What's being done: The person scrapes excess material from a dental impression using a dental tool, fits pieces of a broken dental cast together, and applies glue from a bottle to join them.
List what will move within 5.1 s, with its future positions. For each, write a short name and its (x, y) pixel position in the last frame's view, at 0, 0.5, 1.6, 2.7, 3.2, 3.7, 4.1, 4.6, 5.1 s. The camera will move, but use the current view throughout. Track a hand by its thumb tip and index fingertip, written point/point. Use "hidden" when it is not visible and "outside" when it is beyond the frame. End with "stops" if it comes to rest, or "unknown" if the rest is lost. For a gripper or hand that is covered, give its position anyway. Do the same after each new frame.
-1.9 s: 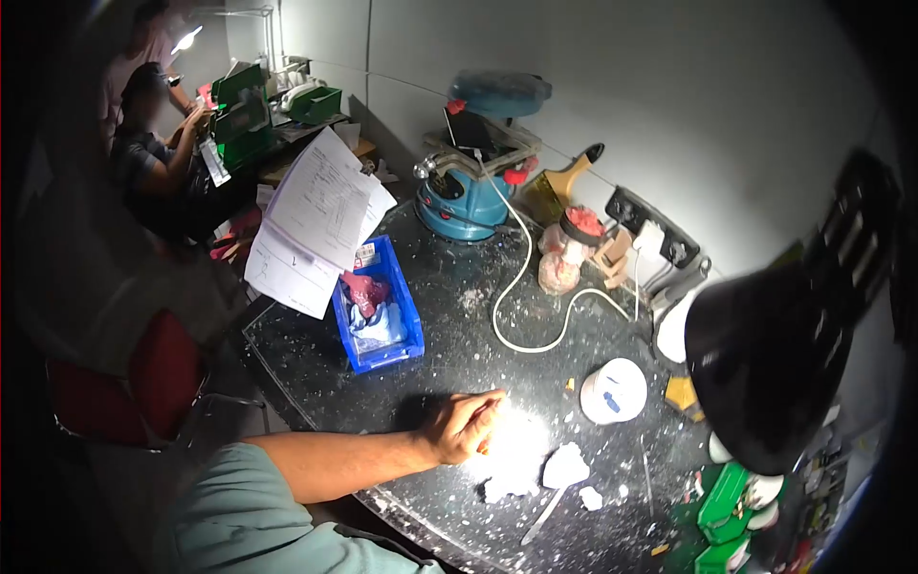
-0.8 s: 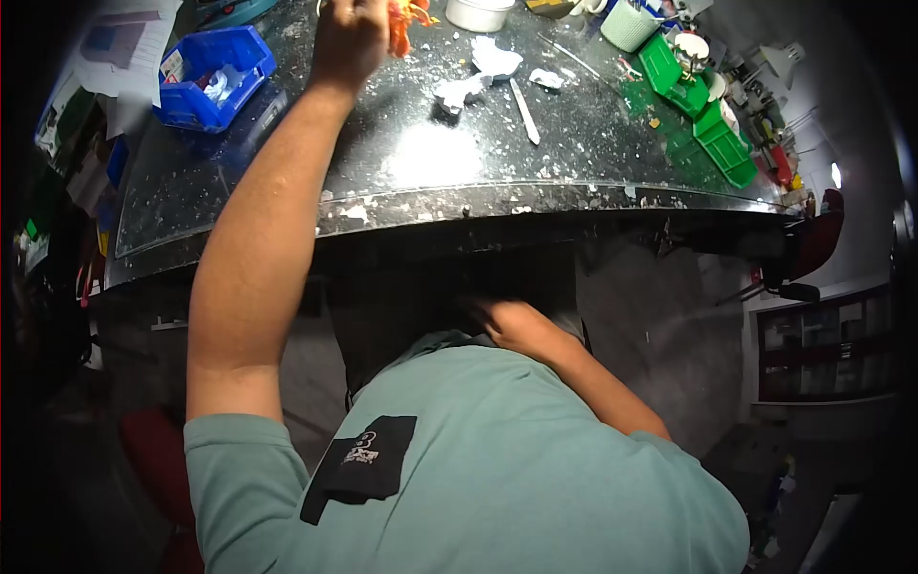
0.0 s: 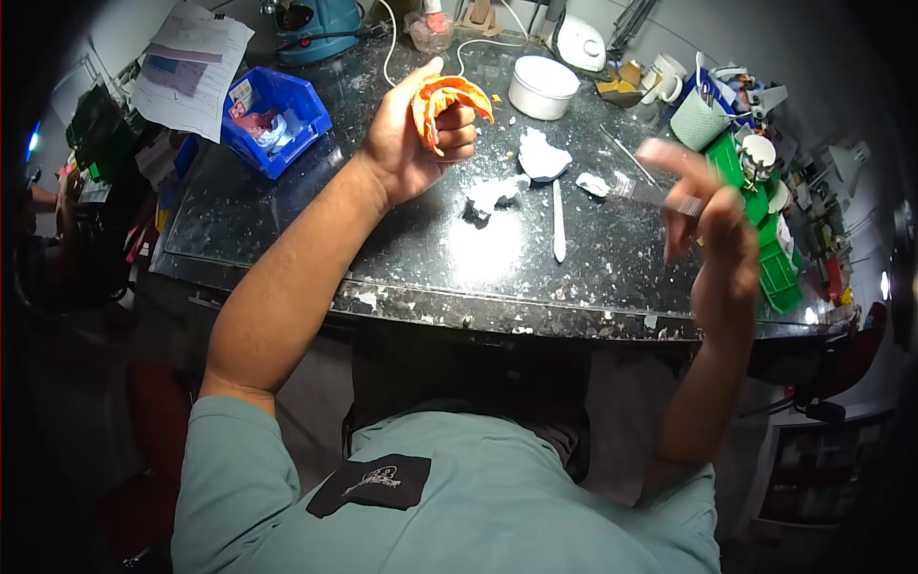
orange dental impression: (445, 103) (468, 94) (478, 152) (479, 153) (475, 152) (475, 147) (457, 118) (414, 92) (443, 105)
metal dental carving tool: (674, 202) (569, 104) (558, 132) (558, 129) (552, 123) (562, 129) (565, 117) (576, 109) (568, 119)
left hand: (442, 60)/(450, 101) (458, 57)/(485, 90) (476, 104)/(474, 126) (477, 104)/(474, 129) (476, 103)/(473, 126) (478, 95)/(473, 123) (465, 68)/(466, 111) (411, 44)/(422, 60) (441, 66)/(442, 98)
right hand: (734, 198)/(657, 163) (599, 102)/(583, 98) (573, 138)/(565, 122) (573, 127)/(552, 121) (589, 116)/(551, 117) (591, 126)/(562, 124) (590, 115)/(560, 106) (592, 106)/(568, 93) (596, 126)/(575, 107)

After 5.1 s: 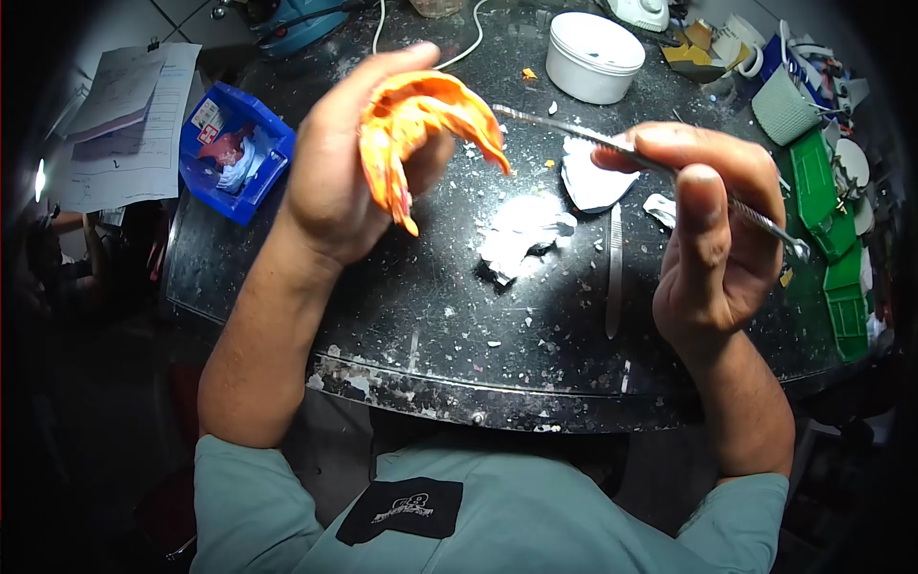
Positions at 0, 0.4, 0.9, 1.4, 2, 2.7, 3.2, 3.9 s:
orange dental impression: (419, 122) (456, 172) (472, 176) (478, 172) (487, 188) (468, 209) (473, 180) (458, 156)
metal dental carving tool: (653, 165) (619, 209) (621, 205) (623, 219) (647, 229) (658, 213) (631, 212) (646, 219)
left hand: (409, 51)/(411, 112) (450, 77)/(464, 129) (469, 87)/(512, 120) (467, 97)/(504, 133) (459, 114)/(512, 133) (475, 130)/(515, 151) (474, 122)/(513, 138) (436, 78)/(474, 105)
right hand: (711, 196)/(666, 135) (672, 289)/(632, 192) (646, 263)/(613, 176) (624, 257)/(599, 188) (599, 246)/(597, 189) (646, 233)/(620, 183) (633, 244)/(606, 184) (640, 276)/(650, 196)

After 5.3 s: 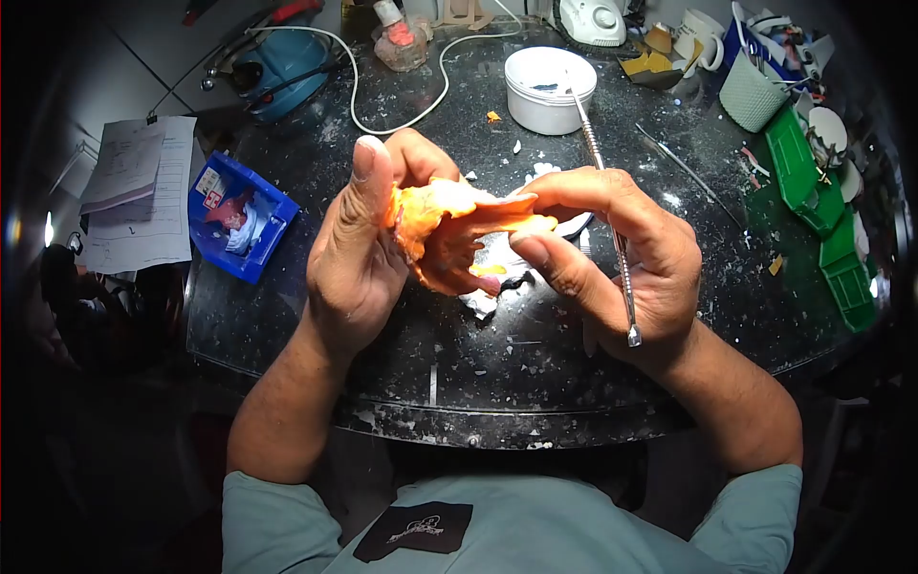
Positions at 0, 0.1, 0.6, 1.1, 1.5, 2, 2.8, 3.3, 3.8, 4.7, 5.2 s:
orange dental impression: (452, 227) (450, 225) (501, 229) (483, 163) (481, 160) (478, 154) (491, 147) (492, 151) (499, 208) (464, 199) (423, 142)
metal dental carving tool: (607, 208) (611, 207) (626, 183) (648, 176) (639, 175) (636, 183) (625, 178) (648, 160) (728, 216) (697, 159) (667, 158)
left hand: (345, 143)/(443, 195) (358, 140)/(452, 180) (445, 182)/(499, 194) (395, 155)/(459, 132) (392, 147)/(461, 152) (388, 146)/(439, 158) (412, 157)/(479, 142) (437, 179)/(477, 139) (486, 257)/(467, 153) (461, 226)/(429, 161) (422, 202)/(412, 130)
right hand: (528, 257)/(536, 204) (530, 245)/(541, 203) (558, 200)/(556, 172) (616, 168)/(571, 135) (578, 174)/(565, 157) (588, 174)/(558, 151) (566, 176)/(552, 118) (560, 190)/(583, 99) (537, 247)/(611, 150) (729, 280)/(651, 74) (661, 215)/(673, 84)

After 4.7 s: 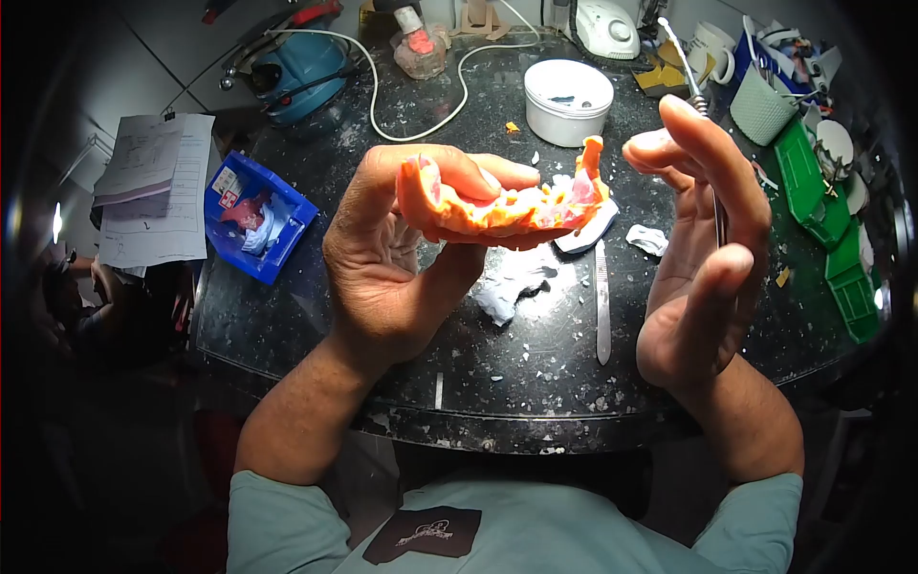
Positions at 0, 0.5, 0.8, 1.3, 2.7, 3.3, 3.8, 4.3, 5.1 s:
orange dental impression: (495, 210) (454, 152) (449, 146) (452, 148) (390, 177) (438, 198) (444, 214) (440, 229) (428, 242)
metal dental carving tool: (714, 179) (685, 176) (637, 193) (629, 214) (626, 214) (612, 217) (577, 245) (575, 260) (579, 251)
left hand: (491, 235)/(463, 171) (452, 210)/(443, 140) (439, 196)/(431, 141) (430, 192)/(438, 148) (341, 132)/(407, 160) (384, 141)/(439, 170) (395, 156)/(452, 188) (399, 167)/(441, 186) (398, 181)/(425, 220)
right hand: (740, 290)/(674, 98) (679, 230)/(693, 106) (640, 225)/(646, 155) (630, 242)/(612, 187) (653, 250)/(622, 172) (635, 243)/(626, 192) (584, 253)/(569, 227) (567, 264)/(550, 234) (582, 264)/(545, 237)

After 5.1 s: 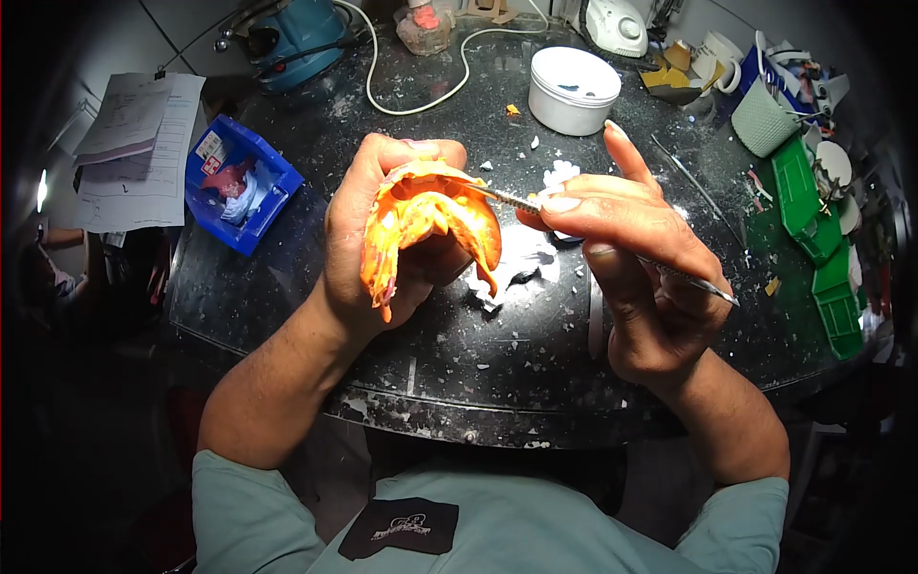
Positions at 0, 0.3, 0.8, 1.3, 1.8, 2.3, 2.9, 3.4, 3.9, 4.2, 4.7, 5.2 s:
orange dental impression: (425, 215) (422, 222) (412, 229) (370, 180) (409, 160) (436, 199) (439, 212) (444, 210) (441, 215) (443, 214) (447, 222) (443, 223)
metal dental carving tool: (595, 234) (599, 234) (583, 246) (643, 192) (611, 183) (585, 250) (585, 242) (608, 258) (592, 252) (599, 215) (594, 200) (595, 199)
left hand: (398, 147)/(424, 191) (396, 137)/(407, 187) (413, 143)/(426, 206) (349, 116)/(400, 137) (371, 130)/(440, 144) (409, 130)/(432, 181) (412, 138)/(431, 192) (486, 233)/(450, 135) (466, 201)/(453, 154) (423, 137)/(440, 187) (417, 144)/(435, 187) (414, 148)/(437, 191)
right hand: (598, 248)/(560, 216) (605, 249)/(565, 217) (603, 264)/(564, 231) (620, 169)/(583, 141) (644, 202)/(633, 154) (608, 305)/(611, 235) (595, 265)/(575, 222) (609, 283)/(617, 241) (596, 269)/(581, 231) (613, 238)/(578, 202) (632, 214)/(590, 184) (635, 210)/(593, 177)

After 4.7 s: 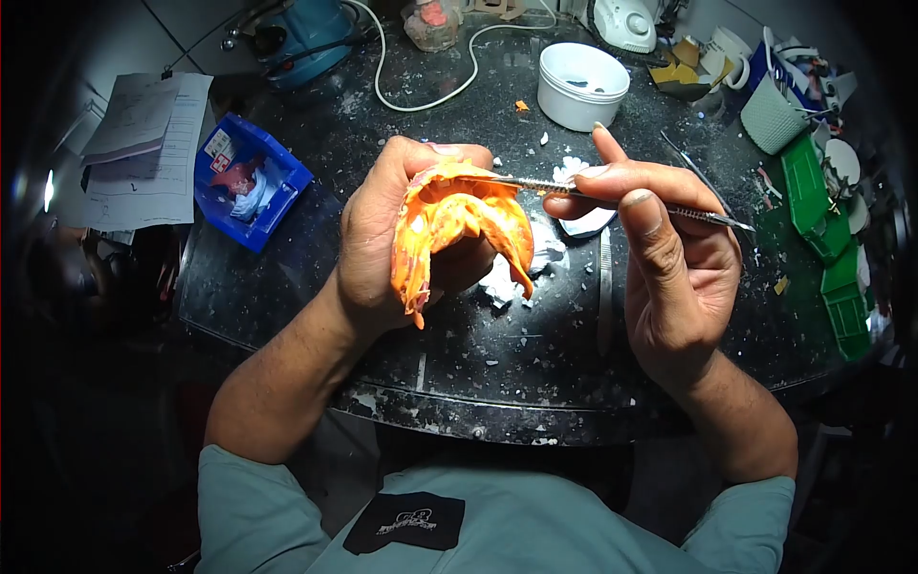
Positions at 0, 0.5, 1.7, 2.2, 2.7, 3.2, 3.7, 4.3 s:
orange dental impression: (456, 218) (452, 219) (464, 215) (460, 222) (449, 173) (384, 138) (445, 214) (454, 232)
metal dental carving tool: (602, 197) (603, 196) (618, 245) (614, 225) (602, 175) (638, 156) (605, 257) (595, 255)
left hand: (426, 141)/(444, 183) (422, 145)/(446, 187) (438, 130)/(441, 186) (447, 132)/(455, 186) (397, 98)/(433, 133) (353, 75)/(365, 107) (438, 120)/(442, 154) (467, 159)/(482, 192)
right hand: (640, 211)/(599, 181) (643, 207)/(601, 173) (622, 257)/(595, 225) (614, 233)/(579, 211) (630, 183)/(584, 156) (664, 163)/(623, 137) (634, 288)/(599, 242) (621, 265)/(583, 236)

